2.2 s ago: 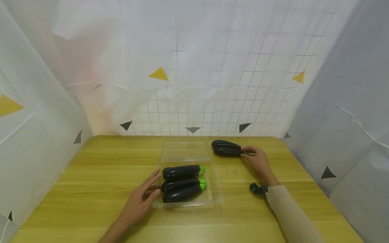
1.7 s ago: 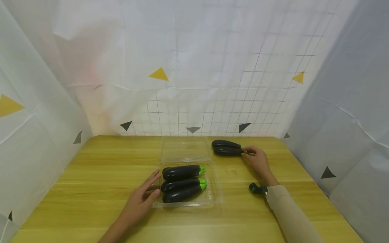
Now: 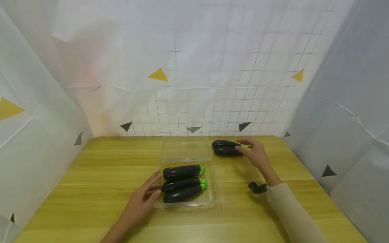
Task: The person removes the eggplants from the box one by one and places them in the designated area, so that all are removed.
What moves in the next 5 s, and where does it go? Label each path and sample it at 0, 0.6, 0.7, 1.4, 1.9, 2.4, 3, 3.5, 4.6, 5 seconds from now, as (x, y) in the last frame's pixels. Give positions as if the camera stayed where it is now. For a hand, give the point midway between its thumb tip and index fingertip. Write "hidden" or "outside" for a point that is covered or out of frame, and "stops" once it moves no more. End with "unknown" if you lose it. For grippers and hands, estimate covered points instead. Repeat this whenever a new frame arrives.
right hand: (240, 144) (232, 146) (231, 146) (218, 150) (210, 156) (206, 160) (198, 164) (194, 169) stops

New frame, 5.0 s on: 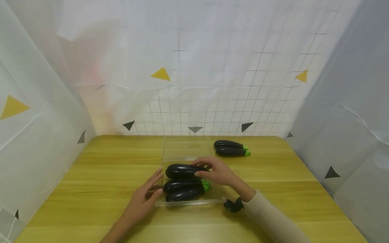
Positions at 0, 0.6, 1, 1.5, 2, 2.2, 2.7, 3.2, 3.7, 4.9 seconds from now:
dark purple eggplant with green stem: (187, 171) (191, 166) (195, 163) (200, 163) (205, 162) (206, 161) (212, 159) (218, 158) (225, 156) (234, 157)
right hand: (197, 170) (201, 166) (205, 164) (211, 164) (216, 162) (216, 161) (223, 160) (229, 158) (236, 157) (244, 156)

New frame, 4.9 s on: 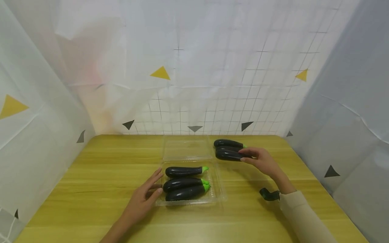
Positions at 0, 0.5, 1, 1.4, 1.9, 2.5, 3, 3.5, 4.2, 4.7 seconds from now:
right hand: (244, 156) (245, 159) (244, 159) (245, 158) (247, 157) (246, 158) (245, 158) (247, 157) (242, 150) (225, 145)

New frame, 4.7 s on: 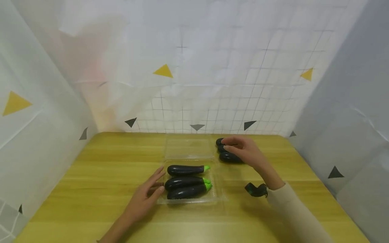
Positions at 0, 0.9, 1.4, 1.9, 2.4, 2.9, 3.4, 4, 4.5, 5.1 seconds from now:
dark purple eggplant with green stem: (188, 170) (188, 170) (188, 170) (188, 170) (188, 170) (187, 175) (187, 173) (188, 168) (190, 165) (196, 162)
right hand: (227, 145) (202, 149) (193, 153) (190, 159) (187, 167) (188, 173) (187, 173) (188, 167) (191, 163) (199, 160)

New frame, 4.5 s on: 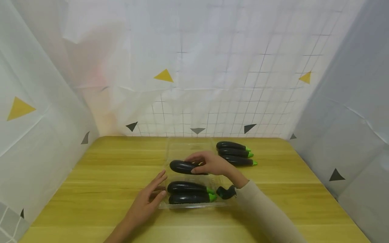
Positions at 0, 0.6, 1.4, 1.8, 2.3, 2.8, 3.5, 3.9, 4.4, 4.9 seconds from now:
dark purple eggplant with green stem: (191, 168) (197, 165) (208, 164) (213, 165) (221, 165) (228, 163) (234, 164) (237, 164) (239, 165) (239, 169)
right hand: (192, 166) (199, 162) (211, 163) (216, 163) (223, 163) (231, 162) (240, 163) (243, 163) (245, 165) (246, 168)

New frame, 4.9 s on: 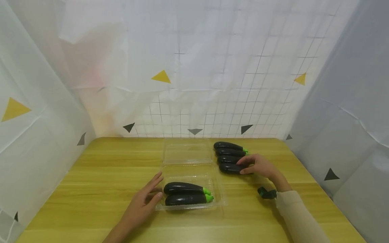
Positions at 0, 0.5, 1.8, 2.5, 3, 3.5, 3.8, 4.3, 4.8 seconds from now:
right hand: (243, 168) (244, 168) (240, 162) (228, 163) (222, 167) (216, 172) (212, 176) (205, 181) (199, 182)

